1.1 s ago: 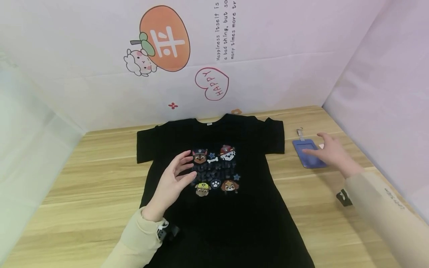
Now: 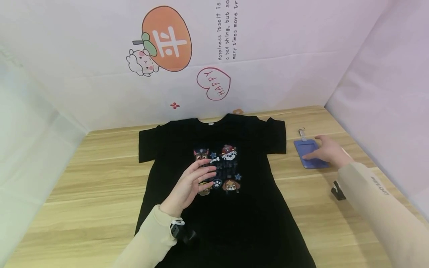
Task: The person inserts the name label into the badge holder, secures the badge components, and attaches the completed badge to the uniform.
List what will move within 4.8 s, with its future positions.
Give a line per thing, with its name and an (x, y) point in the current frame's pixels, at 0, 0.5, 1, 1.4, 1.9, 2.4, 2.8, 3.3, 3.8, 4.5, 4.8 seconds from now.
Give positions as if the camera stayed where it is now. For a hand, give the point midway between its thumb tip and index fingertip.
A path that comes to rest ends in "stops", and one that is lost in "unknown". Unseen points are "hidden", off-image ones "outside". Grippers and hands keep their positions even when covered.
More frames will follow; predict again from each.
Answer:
blue badge holder: (310, 153) (306, 155) (302, 156) (297, 153) (279, 154) (258, 163) (244, 170) (233, 173) (230, 172) (229, 179) (232, 185)
metal badge pin with clear strap: (302, 133) (301, 135) (300, 138) (294, 133) (274, 129) (251, 137) (238, 141) (228, 143) (228, 143) (234, 149) (241, 154)
left hand: (213, 164) (208, 161) (210, 161) (214, 159) (218, 159) (221, 159) (222, 159) (224, 159) (224, 160) (225, 165) (228, 170)
right hand: (315, 147) (316, 148) (315, 149) (309, 145) (292, 146) (271, 153) (257, 159) (246, 162) (245, 163) (262, 147) (259, 150)

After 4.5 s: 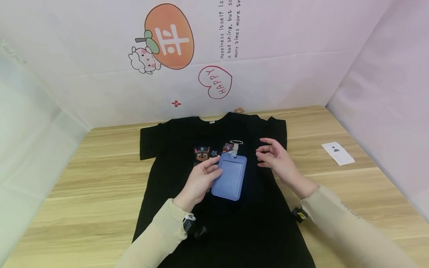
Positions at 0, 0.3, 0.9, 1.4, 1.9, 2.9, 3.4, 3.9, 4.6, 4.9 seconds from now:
blue badge holder: (229, 177) (232, 183) (237, 190) (236, 190) (239, 186) (230, 175) (228, 185) (227, 185) (230, 196) (229, 196)
metal badge pin with clear strap: (235, 147) (242, 152) (249, 161) (250, 165) (249, 164) (244, 163) (241, 166) stops
left hand: (225, 163) (229, 168) (235, 172) (237, 174) (237, 172) (234, 162) (233, 164) (232, 164) (243, 170) (244, 172)
right hand: (262, 146) (259, 149) (253, 160) (257, 165) (258, 164) (251, 162) (249, 162) (250, 161) (245, 157) (243, 157)

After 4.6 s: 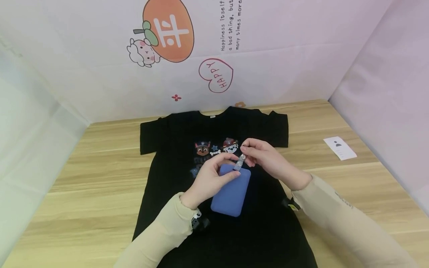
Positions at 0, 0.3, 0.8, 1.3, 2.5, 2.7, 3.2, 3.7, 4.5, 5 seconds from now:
left hand: (244, 165) (245, 167) (246, 171) (245, 174) (240, 170) (241, 170) (240, 172) (239, 170) (240, 168) (239, 166)

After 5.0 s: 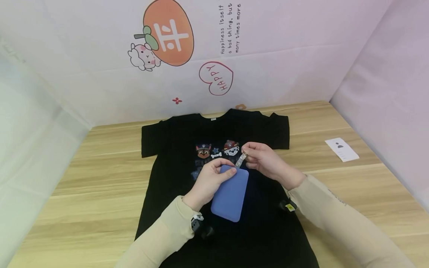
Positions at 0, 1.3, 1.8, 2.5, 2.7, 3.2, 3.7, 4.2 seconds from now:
blue badge holder: (230, 194) (223, 186) (214, 185) stops
metal badge pin with clear strap: (241, 159) (247, 162) (251, 169) (249, 177) stops
left hand: (240, 168) (230, 166) (220, 165) (216, 165) (216, 165) stops
right hand: (246, 150) (256, 152) (259, 160) (255, 169) stops

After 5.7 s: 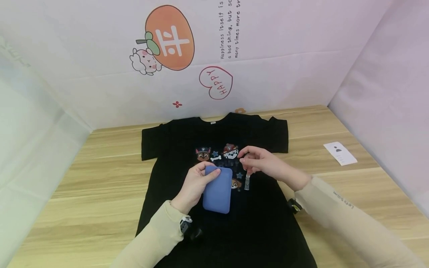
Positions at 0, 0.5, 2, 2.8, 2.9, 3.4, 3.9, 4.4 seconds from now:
blue badge holder: (217, 190) (219, 191) (226, 173) (225, 173) (226, 174) (226, 177) (228, 182) (229, 184)
left hand: (223, 169) (226, 171) (220, 178) (219, 179) (219, 179) (219, 180) (220, 184) (221, 186)
right hand: (244, 159) (236, 168) (249, 154) (251, 158) (251, 158) (249, 161) (249, 164) (247, 166)

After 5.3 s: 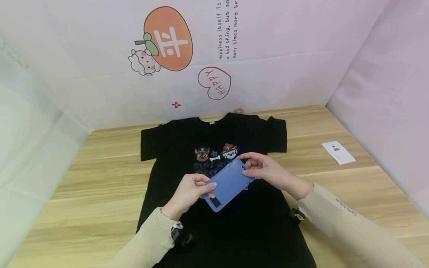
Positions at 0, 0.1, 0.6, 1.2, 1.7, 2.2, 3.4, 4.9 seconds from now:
right hand: (245, 165) (244, 165) (245, 166) (248, 162) (249, 162) (249, 162) (253, 163) (255, 162)

